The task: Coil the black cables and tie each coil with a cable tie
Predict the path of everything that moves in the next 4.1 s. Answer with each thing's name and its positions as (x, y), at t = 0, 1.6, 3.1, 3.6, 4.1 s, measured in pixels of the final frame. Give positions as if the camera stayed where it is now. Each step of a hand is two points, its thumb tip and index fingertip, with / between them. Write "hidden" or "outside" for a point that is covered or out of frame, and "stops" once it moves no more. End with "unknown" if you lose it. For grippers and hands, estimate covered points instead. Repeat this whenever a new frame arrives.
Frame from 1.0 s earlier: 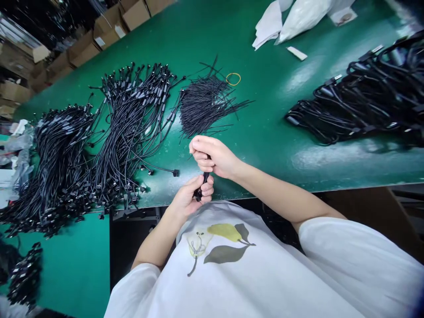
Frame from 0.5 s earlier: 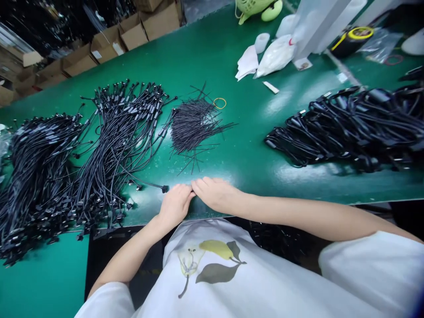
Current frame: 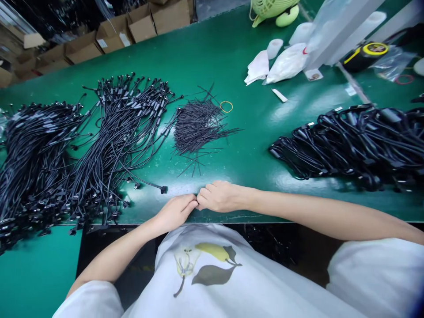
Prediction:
black cable: (197, 201) (177, 190) (173, 167) (173, 177) (173, 202)
left hand: (196, 202)/(196, 210) (183, 193)/(188, 187) (174, 181)/(176, 165) (174, 202)/(186, 201) (170, 206)/(177, 209)
right hand: (198, 208)/(208, 201) (187, 197)/(177, 199) (176, 173)/(180, 178) (176, 185)/(180, 185) (178, 201)/(183, 203)

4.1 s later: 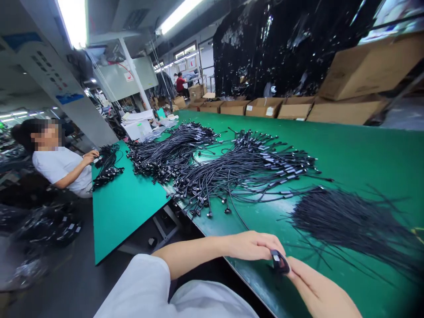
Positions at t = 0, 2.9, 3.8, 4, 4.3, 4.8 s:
black cable: hidden hidden (222, 180) (236, 167) (222, 164) (219, 161)
left hand: (280, 261)/(287, 273) outside (206, 203)/(206, 196) (200, 199)/(205, 200) (172, 175)/(174, 181) (153, 166)/(156, 166)
right hand: (285, 266)/(283, 275) (332, 270)/(329, 268) (238, 170)/(237, 171) (264, 149)/(263, 148) (281, 158)/(282, 160) (305, 168)/(311, 170)

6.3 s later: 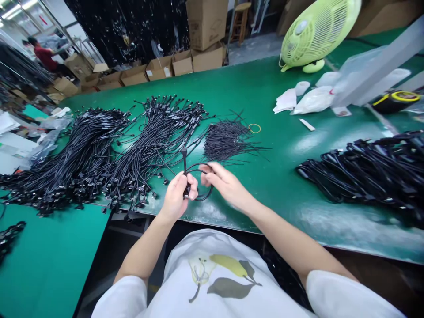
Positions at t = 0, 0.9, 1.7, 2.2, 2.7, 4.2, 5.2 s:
black cable: (195, 177) (213, 199) (223, 193) (235, 189) (222, 196) (207, 191) (205, 185)
left hand: (187, 174)/(191, 183) (218, 208)/(212, 221) (226, 192)/(225, 202) (223, 202)/(219, 211) (222, 197)/(219, 206) (210, 198)/(208, 199) (205, 183)/(209, 178)
right hand: (205, 170)/(204, 172) (216, 186)/(211, 180) (223, 154)/(216, 167) (227, 201)/(223, 199) (223, 198)/(226, 196) (210, 199)/(207, 198) (211, 186)/(211, 188)

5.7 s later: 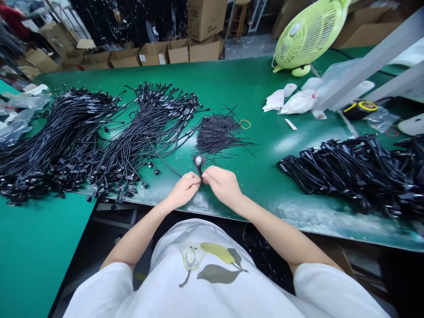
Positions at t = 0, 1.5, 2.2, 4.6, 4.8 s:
black cable: (199, 170) (206, 184) (205, 181) hidden hidden
left hand: (199, 183)/(205, 187) (196, 184)/(198, 177) (205, 183)/(206, 177) (108, 147)/(109, 147) (104, 143)/(110, 142)
right hand: (203, 176)/(204, 184) (214, 176)/(215, 179) (208, 185)/(206, 175) (231, 149)/(226, 152) (189, 149)/(186, 148)

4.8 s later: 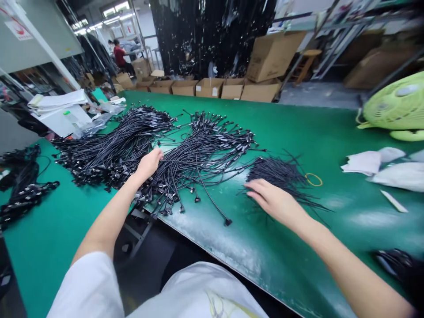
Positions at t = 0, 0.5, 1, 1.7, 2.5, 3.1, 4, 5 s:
black cable: hidden (184, 144) (177, 110) (259, 206) (266, 210) (256, 223) (272, 246) (240, 215)
left hand: (161, 155)/(164, 155) (161, 161)/(161, 158) (96, 125)/(92, 123) (245, 213)/(251, 220) (256, 215)/(258, 219) (262, 233)/(251, 240) (281, 257)/(273, 259) (242, 210)/(251, 219)
right hand: (247, 190)/(241, 186) (211, 143)/(205, 144) (257, 101)/(250, 111) (303, 188)/(310, 186) (270, 209)/(270, 197) (271, 212)/(254, 213) (280, 209)/(263, 213) (251, 245)/(237, 237)

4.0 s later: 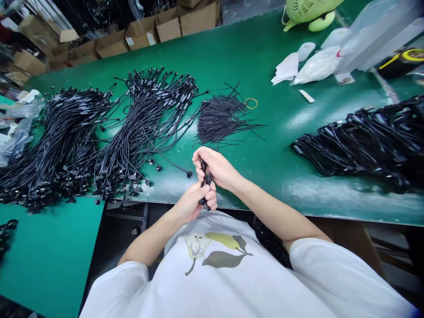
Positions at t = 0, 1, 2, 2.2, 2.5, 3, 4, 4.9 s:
black cable: (207, 179) (188, 166) (208, 177) (208, 176) (212, 180) (218, 173) (210, 155) (207, 163)
left hand: (213, 185)/(213, 189) (189, 161)/(197, 166) (204, 180)/(213, 190) (205, 179)/(212, 190) (207, 180)/(219, 189) (216, 178)/(217, 187) (210, 158)/(209, 167) (206, 171)/(211, 162)
right hand: (202, 147)/(196, 157) (202, 185)/(191, 185) (218, 172)/(214, 169) (217, 166)/(211, 158) (215, 162)/(205, 157) (228, 160)/(222, 148) (250, 119)/(250, 120) (209, 178)/(201, 178)

